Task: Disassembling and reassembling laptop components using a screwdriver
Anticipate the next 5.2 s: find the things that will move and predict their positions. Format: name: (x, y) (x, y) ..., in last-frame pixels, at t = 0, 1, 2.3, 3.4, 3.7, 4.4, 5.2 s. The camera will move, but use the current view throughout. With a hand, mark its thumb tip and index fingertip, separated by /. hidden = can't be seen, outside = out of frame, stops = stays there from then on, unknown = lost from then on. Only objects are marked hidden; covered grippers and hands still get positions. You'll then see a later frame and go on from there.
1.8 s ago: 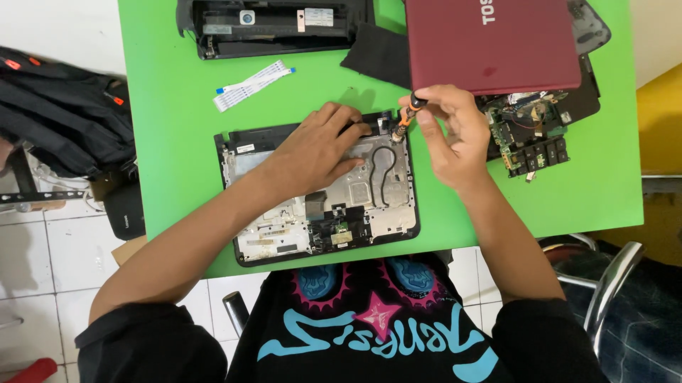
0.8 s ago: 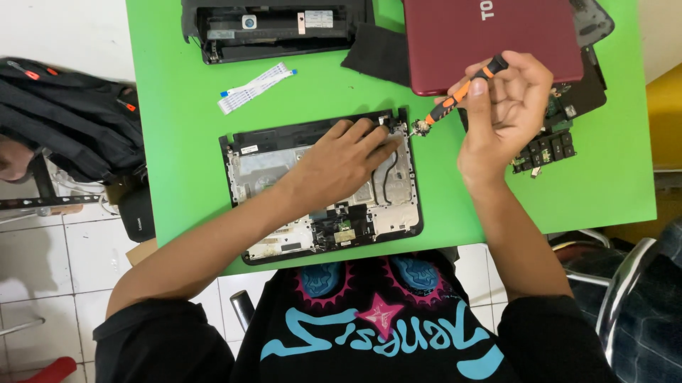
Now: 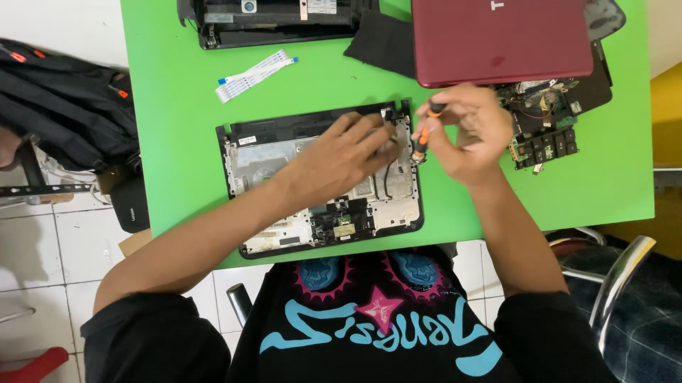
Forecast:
orange and black screwdriver: (425, 133) (390, 130) (411, 124) (454, 100) (433, 106) (432, 101) (410, 111)
black laptop palmrest chassis with silver inner plate: (323, 181) (323, 181) (323, 181) (326, 175) (352, 169) (363, 163) (363, 163)
left hand: (375, 160)/(391, 153) (350, 154)/(350, 137) (351, 218)/(370, 133) (351, 193)/(329, 134) (372, 182)/(356, 127) (319, 173)/(320, 105) (325, 126)/(319, 119)
right hand: (427, 118)/(441, 96) (402, 126)/(416, 103) (423, 119)/(440, 97) (479, 88)/(497, 76) (457, 91)/(473, 78) (453, 85)/(472, 70) (420, 101)/(441, 84)

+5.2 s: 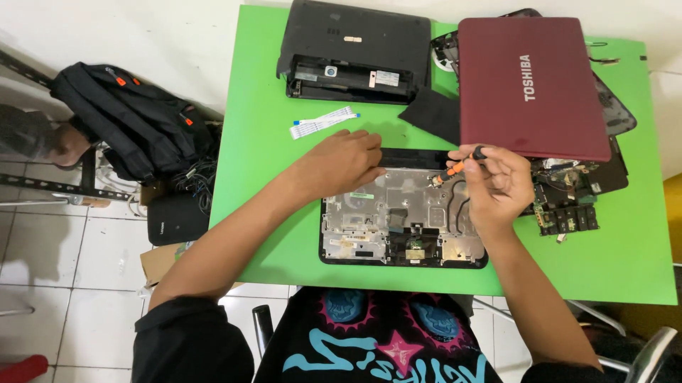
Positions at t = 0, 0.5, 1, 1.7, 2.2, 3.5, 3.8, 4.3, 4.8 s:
orange and black screwdriver: (458, 167) (451, 169) (465, 155) (345, 159) (340, 166) (336, 165) (333, 167) (337, 171) (335, 172)
left hand: (378, 171)/(372, 164) (377, 149)/(375, 144) (382, 155)/(357, 156) (358, 152)/(351, 147) (357, 155)/(352, 151) (341, 147)/(358, 141) (329, 159)/(349, 151) (329, 190)/(329, 175) (331, 195)/(324, 181)
right hand: (468, 161)/(487, 150) (455, 168)/(474, 153) (460, 162)/(493, 138) (340, 170)/(363, 133) (338, 174)/(354, 144) (336, 170)/(342, 145) (335, 172)/(338, 146) (332, 178)/(345, 153) (328, 178)/(339, 161)

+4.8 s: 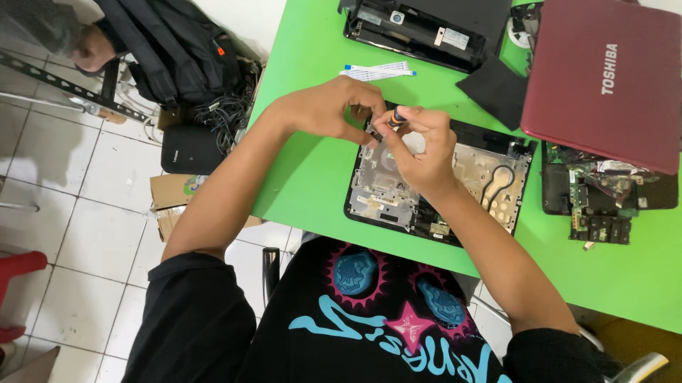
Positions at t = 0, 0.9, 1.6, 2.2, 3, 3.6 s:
orange and black screwdriver: (390, 122) (387, 115) (384, 117) (381, 123) stops
right hand: (379, 128)/(399, 110) (382, 120)/(398, 102) (384, 118)/(397, 97) (382, 122)/(389, 110) (385, 114)/(388, 104) (385, 116)/(385, 108)

